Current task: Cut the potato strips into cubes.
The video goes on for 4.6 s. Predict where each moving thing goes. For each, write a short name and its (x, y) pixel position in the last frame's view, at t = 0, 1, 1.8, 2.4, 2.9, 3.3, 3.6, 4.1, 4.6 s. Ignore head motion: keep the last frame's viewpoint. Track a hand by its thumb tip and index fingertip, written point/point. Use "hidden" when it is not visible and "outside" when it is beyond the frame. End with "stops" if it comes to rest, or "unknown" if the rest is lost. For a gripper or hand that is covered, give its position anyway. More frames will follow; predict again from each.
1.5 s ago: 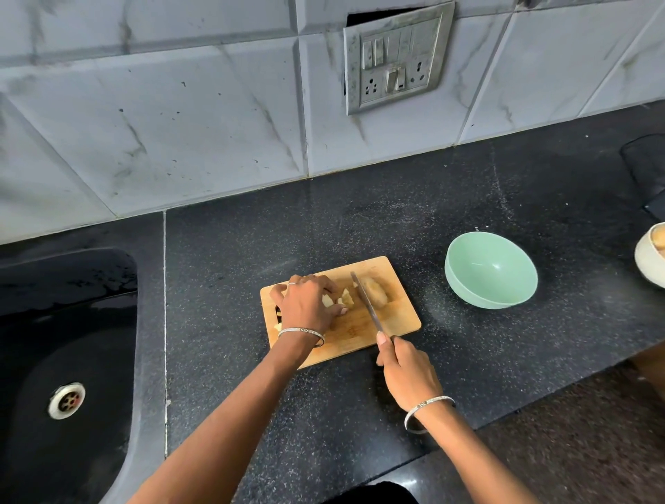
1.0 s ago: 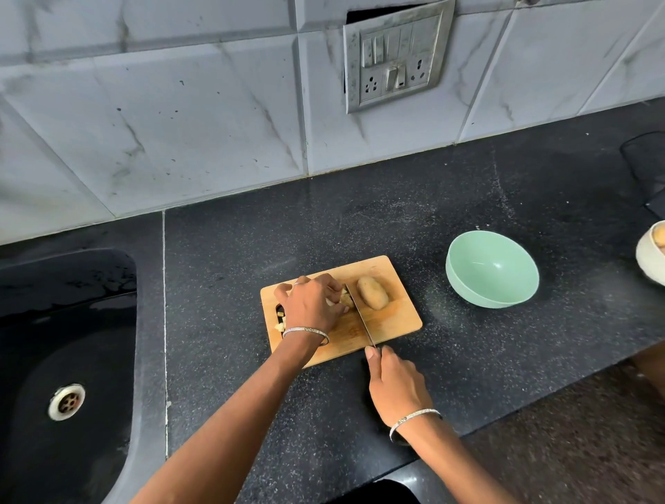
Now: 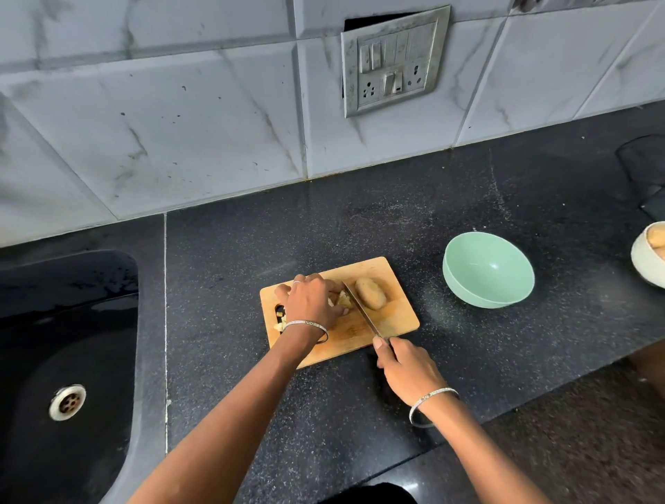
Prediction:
kitchen knife: (373, 325) (359, 322) (373, 341) (363, 332) (359, 327) (367, 328) (374, 323) (377, 326) (338, 336)
bunch of cut potato pieces: (342, 300) (335, 302) (342, 302) (343, 302) (344, 301) (343, 302) (339, 302) (338, 303) (306, 313)
left hand: (349, 305)/(340, 292) (343, 303)/(338, 297) (342, 301)/(337, 297) (336, 302)/(336, 292) (337, 304)/(337, 297) (334, 304)/(331, 297) (336, 306)/(334, 298) (331, 293)/(327, 292) (298, 290)/(301, 283)
right hand: (377, 334)/(381, 361) (363, 332)/(367, 350) (379, 351)/(382, 373) (369, 341)/(373, 366) (362, 335)/(369, 357) (375, 341)/(381, 355) (382, 335)/(386, 359) (383, 334)/(389, 350) (348, 348)/(355, 374)

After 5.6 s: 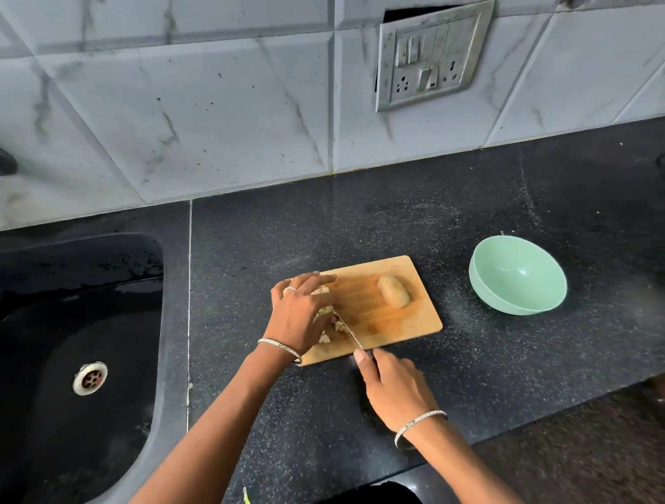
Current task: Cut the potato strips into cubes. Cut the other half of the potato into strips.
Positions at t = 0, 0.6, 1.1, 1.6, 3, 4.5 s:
kitchen knife: (357, 342) (404, 322) (426, 322) (446, 302) (414, 311) (402, 309)
bunch of cut potato pieces: (328, 320) (328, 318) (327, 308) (310, 312) stops
left hand: (334, 317)/(343, 301) (335, 303)/(335, 292) (341, 319)/(340, 300) (390, 300)/(377, 272) (393, 314)/(387, 282) (392, 319)/(386, 287)
right hand: (359, 347)/(369, 374) (417, 334)/(427, 357) (436, 335)/(438, 359) (453, 313)/(445, 338) (426, 319)/(427, 343) (406, 318)/(413, 330)

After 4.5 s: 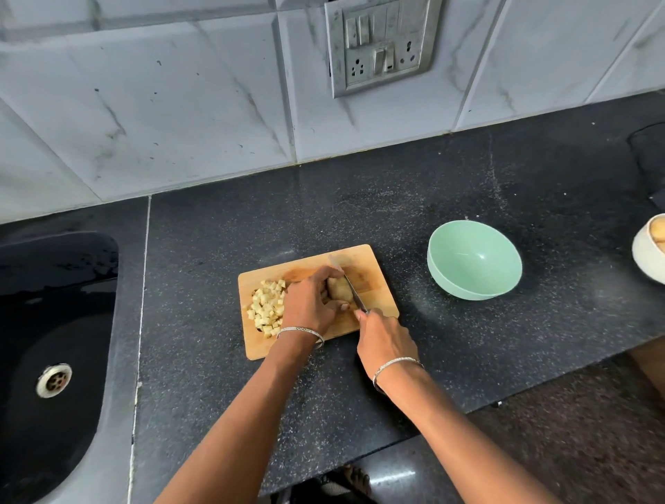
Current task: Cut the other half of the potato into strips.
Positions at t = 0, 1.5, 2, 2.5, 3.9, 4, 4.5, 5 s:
kitchen knife: (356, 298) (371, 334) (388, 314) (369, 303) (358, 295) (357, 296) (358, 297) (357, 302)
left hand: (348, 309)/(342, 277) (344, 306)/(343, 269) (346, 304)/(341, 273) (353, 295)/(346, 269) (351, 295)/(343, 270) (352, 296)/(345, 271) (349, 301)/(342, 268) (346, 300)/(343, 270)
right hand: (359, 307)/(370, 319) (375, 349)/(389, 361) (394, 328)/(401, 346) (377, 311)/(381, 333) (361, 303)/(366, 326) (361, 303)/(368, 326) (361, 306)/(368, 325) (359, 311)/(366, 331)

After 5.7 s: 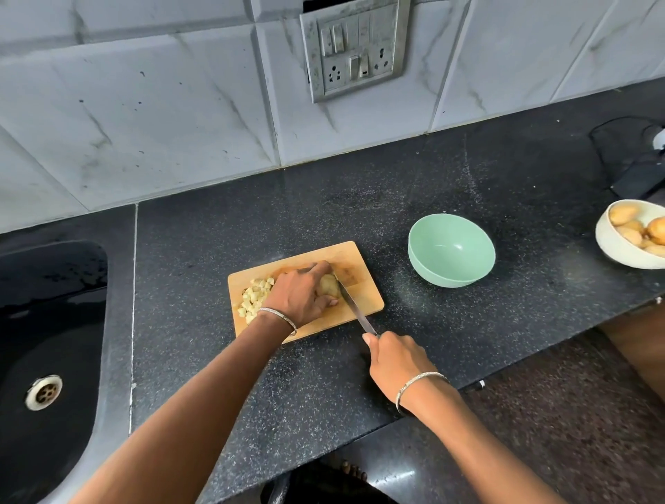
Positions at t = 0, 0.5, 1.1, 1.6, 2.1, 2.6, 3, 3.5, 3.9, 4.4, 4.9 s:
kitchen knife: (362, 318) (363, 308) (365, 326) (367, 315) (352, 307) (364, 322) (352, 303) (354, 305) (354, 299) (345, 298) (344, 297)
left hand: (335, 294)/(329, 266) (334, 296)/(326, 266) (335, 294)/(337, 269) (342, 299)/(330, 265) (336, 291)/(325, 265) (337, 290)/(326, 264) (334, 294)/(316, 265) (337, 291)/(316, 269) (334, 294)/(317, 261) (332, 296)/(319, 269) (330, 299)/(322, 269)
right hand: (368, 329)/(379, 346) (373, 317)/(385, 337) (372, 339)/(380, 355) (375, 323)/(385, 344) (354, 315)/(363, 331) (374, 335)/(381, 355) (359, 314)/(367, 338) (360, 315)/(366, 334) (356, 311)/(361, 327) (351, 308)/(357, 331) (351, 308)/(358, 330)

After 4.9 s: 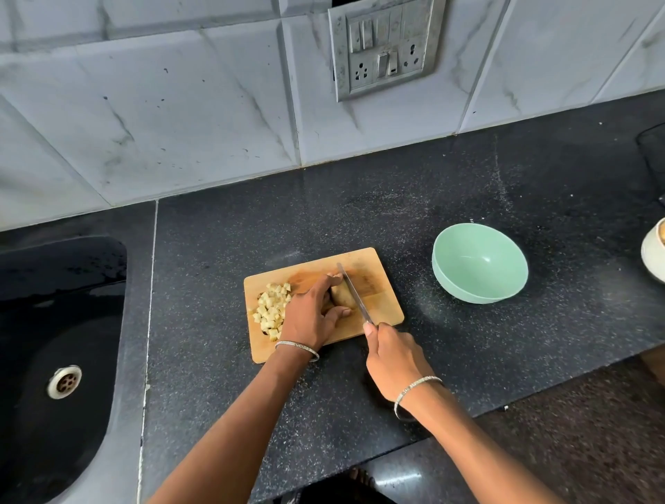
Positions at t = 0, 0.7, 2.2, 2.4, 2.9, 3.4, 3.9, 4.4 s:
kitchen knife: (363, 309) (352, 293) (390, 315) (369, 314) (352, 298) (359, 312) (362, 320) (367, 331)
right hand: (369, 322)/(376, 344) (352, 303)/(359, 318) (401, 328)/(411, 343) (378, 322)/(386, 335) (352, 308)/(360, 320) (358, 322)/(365, 334) (362, 331)/(372, 341) (367, 344)/(378, 356)

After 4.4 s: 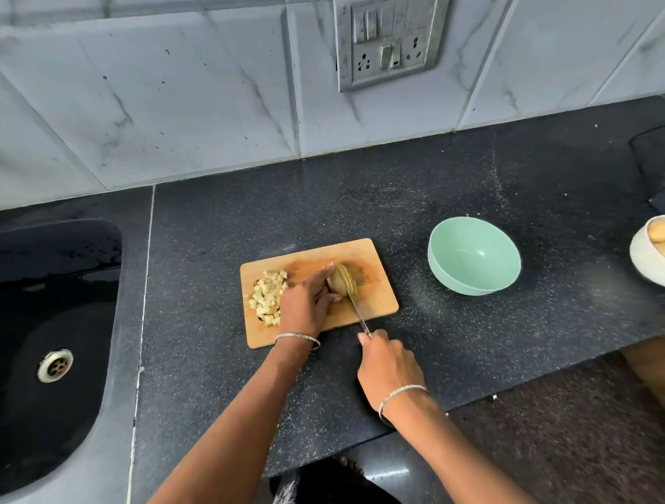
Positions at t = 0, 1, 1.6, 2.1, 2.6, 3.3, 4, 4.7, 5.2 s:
kitchen knife: (362, 319) (348, 291) (347, 295) (357, 315) (358, 320) (353, 311) (348, 302) (349, 311) (379, 339)
left hand: (336, 295)/(333, 266) (336, 295)/(327, 275) (337, 294)/(330, 274) (336, 297)/(329, 273) (335, 298)/(328, 273) (335, 297)/(326, 281) (334, 295)/(327, 277) stops
right hand: (362, 331)/(372, 344) (351, 301)/(359, 315) (345, 303)/(357, 311) (357, 326)/(369, 338) (357, 331)/(369, 341) (356, 322)/(366, 334) (346, 312)/(359, 320) (348, 319)/(362, 326) (390, 354)/(400, 373)

